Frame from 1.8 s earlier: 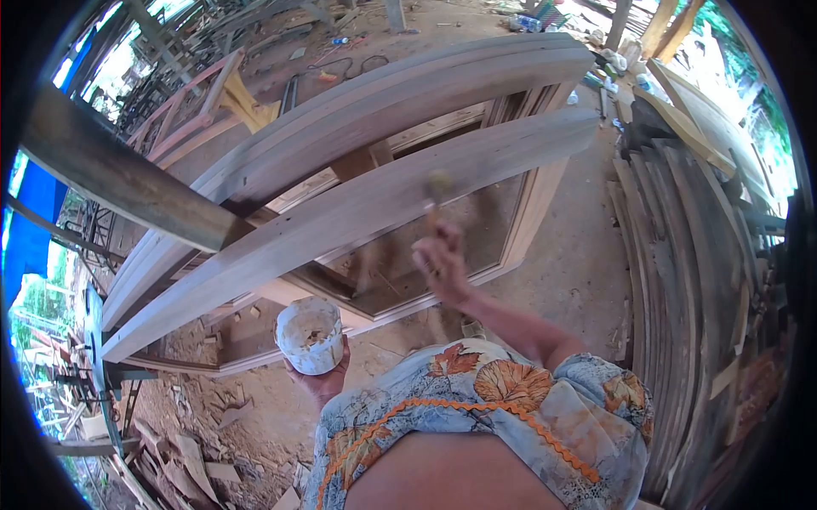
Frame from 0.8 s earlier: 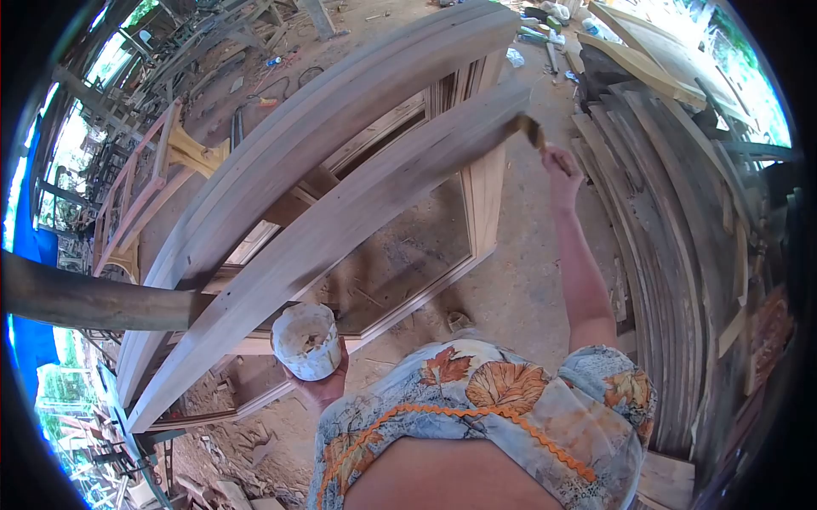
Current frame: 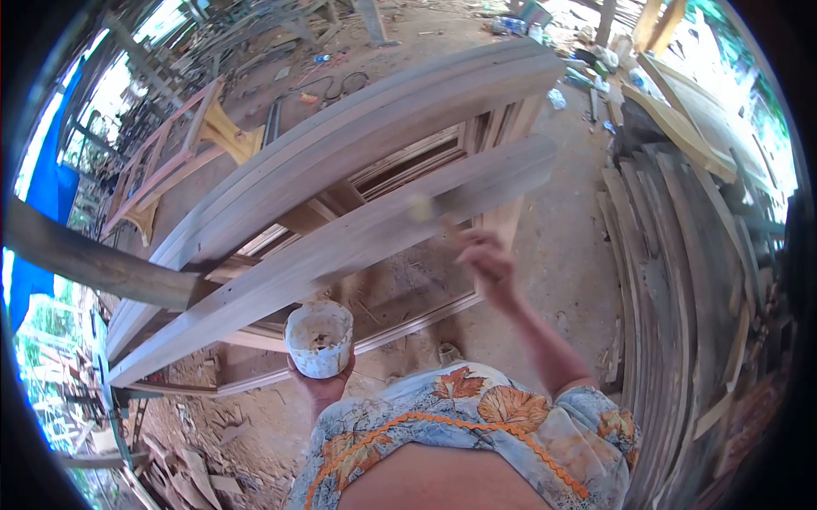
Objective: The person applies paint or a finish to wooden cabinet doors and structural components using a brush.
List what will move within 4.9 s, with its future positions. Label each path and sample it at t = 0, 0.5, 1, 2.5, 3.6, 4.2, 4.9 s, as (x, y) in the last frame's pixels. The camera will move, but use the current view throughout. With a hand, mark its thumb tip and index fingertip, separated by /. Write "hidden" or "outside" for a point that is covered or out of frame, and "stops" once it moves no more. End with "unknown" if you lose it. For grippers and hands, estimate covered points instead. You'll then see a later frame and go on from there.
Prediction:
wooden-handled paintbrush: (440, 219) (435, 224) (191, 356) (194, 363) (259, 375) (201, 367) (240, 376)
white plastic paint container: (320, 339) (272, 362) (219, 412) hidden (221, 435) (262, 451) (310, 467)
left hand: (288, 351)/(313, 332) (242, 376)/(268, 356) (204, 425)/(219, 407) unknown
right hand: (462, 261)/(462, 262) (433, 253)/(433, 248) (208, 386)/(202, 384) (197, 366)/(198, 361) (270, 390)/(262, 389) (227, 388)/(217, 389) (259, 386)/(251, 385)

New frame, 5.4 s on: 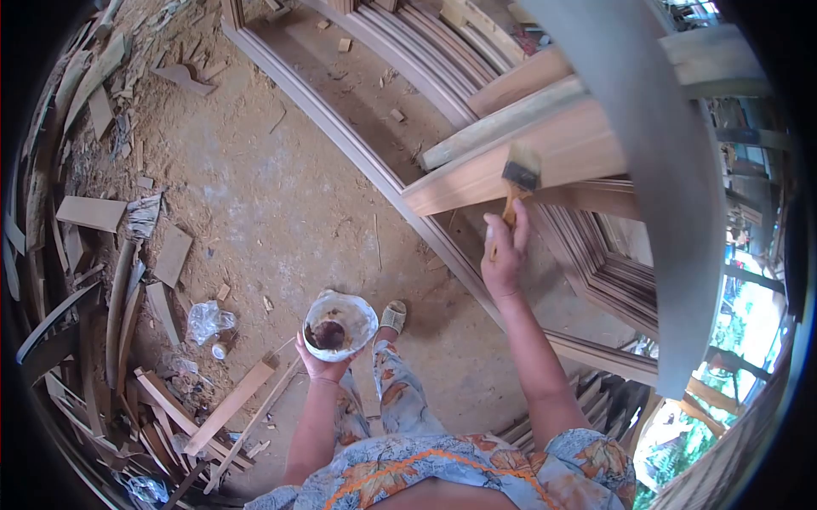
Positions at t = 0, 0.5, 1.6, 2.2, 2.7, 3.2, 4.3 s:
wooden-handled paintbrush: (517, 187) (402, 214) (443, 220) (440, 241) (486, 283) (458, 249) (505, 311)
white plastic paint container: (340, 326) (359, 318) (361, 308) (371, 311) (385, 312) (416, 324) (428, 360)
left hand: (297, 330)/(328, 312) (322, 323)/(343, 311) (327, 311)/(343, 301) (335, 309)/(352, 301) (353, 307)/(368, 303) (389, 309)/(402, 307) (413, 342)/(421, 343)
right hand: (493, 229)/(490, 216) (399, 237)/(393, 226) (432, 249)/(427, 237) (444, 243)/(446, 240) (486, 282)/(488, 281) (462, 248)/(460, 245) (502, 320)/(504, 316)

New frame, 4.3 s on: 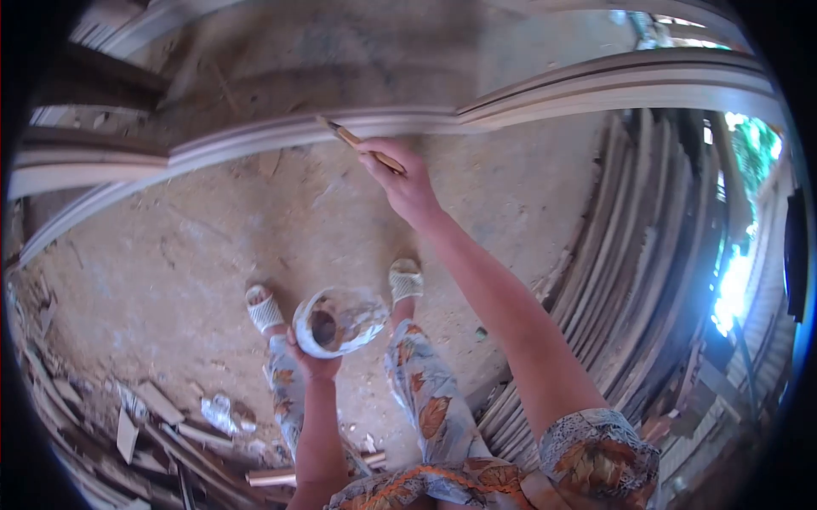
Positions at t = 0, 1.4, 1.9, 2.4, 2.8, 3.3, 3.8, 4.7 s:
wooden-handled paintbrush: (356, 142) (630, 133) (606, 182) outside hidden hidden hidden hidden
white plastic paint container: (340, 321) (349, 338) (329, 485) hidden hidden hidden hidden hidden
left hand: (286, 328)/(309, 307) (296, 338)/(325, 317) (265, 507)/(304, 457) unknown
right hand: (368, 162)/(362, 152) (628, 191)/(630, 172) (597, 190)/(602, 166) outside unknown

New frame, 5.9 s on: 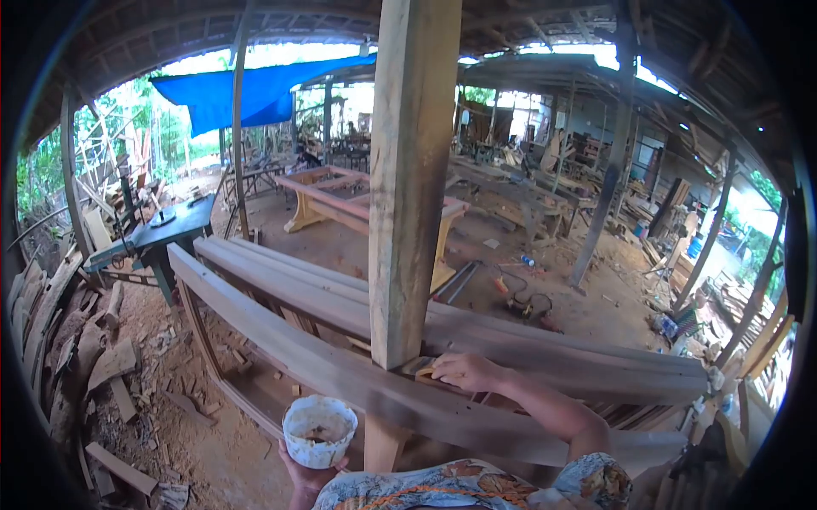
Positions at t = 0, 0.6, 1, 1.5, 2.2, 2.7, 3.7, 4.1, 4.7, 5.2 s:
wooden-handled paintbrush: (429, 371) outside outside outside (329, 306) (347, 272) (355, 372) (364, 263) (338, 278) (421, 343)
white plastic paint container: (319, 431) (280, 415) (258, 403) (280, 385) (272, 400) (275, 404) (280, 400) (295, 403) (269, 398) (296, 404)
left hand: (277, 442)/(312, 421) (243, 411)/(269, 391) (221, 403)/(251, 391) (242, 386)/(274, 376) (235, 398)/(267, 393) (239, 402)/(272, 398) (246, 394)/(280, 395) (259, 395)/(293, 399) (237, 393)/(271, 394) (265, 401)/(300, 402)
right hand: (443, 378)/(437, 372) outside outside outside (321, 340)/(322, 330) (348, 258)/(353, 256) (348, 394)/(345, 382) (367, 266)/(368, 263) (333, 311)/(324, 300) (423, 327)/(425, 324)

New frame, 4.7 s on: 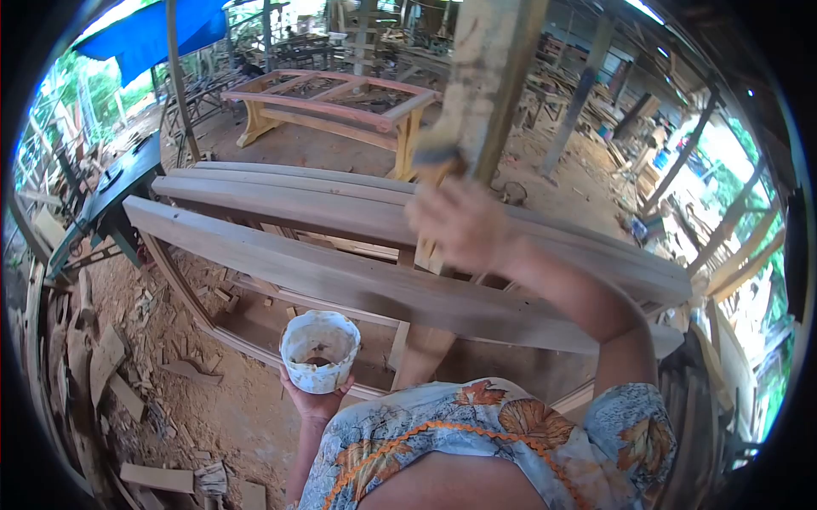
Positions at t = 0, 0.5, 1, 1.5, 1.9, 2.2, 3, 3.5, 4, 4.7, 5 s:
wooden-handled paintbrush: (434, 176) (518, 244) (511, 229) (648, 262) (573, 218) (507, 204) (657, 240) (536, 196) (618, 234) (632, 268) (593, 263)
white plastic paint container: (319, 351) (355, 347) (405, 344) (426, 321) (445, 292) (460, 293) (508, 275) stops
left hand: (281, 361)/(318, 343) (322, 358)/(354, 341) (378, 352)/(402, 338) (402, 328)/(429, 316) (419, 300)/(444, 286) (434, 303)/(459, 281) (504, 288)/(491, 268) (499, 283)/(497, 263) (500, 280)/(499, 264) (489, 283)/(493, 267) (497, 284)/(495, 266)
right hand: (428, 221)/(420, 208) (520, 227)/(517, 223) (522, 213)/(526, 209) (653, 250)/(654, 246) (569, 215)/(570, 216) (515, 197)/(515, 196) (653, 238)/(653, 236) (537, 198)/(536, 195) (629, 225)/(625, 225) (628, 268)/(628, 268) (590, 267)/(589, 267)

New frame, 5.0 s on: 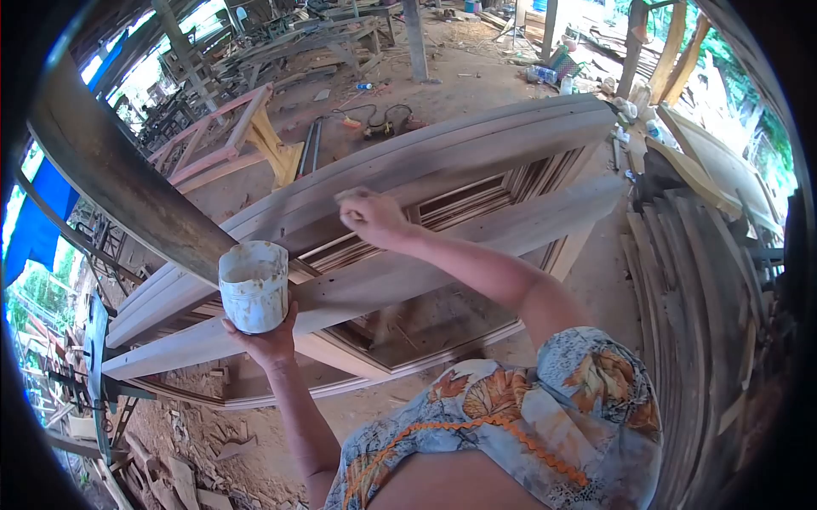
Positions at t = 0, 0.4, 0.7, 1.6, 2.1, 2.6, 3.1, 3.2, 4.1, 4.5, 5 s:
wooden-handled paintbrush: (351, 204) (426, 169) (565, 126) (565, 90) (433, 123) (573, 88) (569, 83) (540, 82) (525, 130) (632, 126) (581, 137)
white plastic paint container: (254, 287) (274, 266) (357, 210) (378, 202) (369, 208) (365, 208) (356, 216) (356, 217) (359, 215) (365, 211) (368, 211)
left hand: (223, 321)/(242, 290) (245, 301)/(263, 261) (340, 237)/(341, 211) (365, 224)/(355, 204) (353, 234)/(351, 208) (352, 229)/(346, 212) (338, 244)/(342, 218) (336, 245)/(342, 217) (343, 241)/(343, 216) (355, 231)/(347, 215) (361, 231)/(349, 215)
right hand: (348, 213)/(349, 213) (429, 160)/(428, 161) (577, 113)/(574, 113) (564, 92)/(562, 95) (437, 112)/(435, 117) (576, 75)/(574, 76) (565, 80)/(568, 80) (535, 80)/(538, 80) (534, 120)/(530, 121) (636, 122)/(634, 123) (581, 132)/(577, 135)

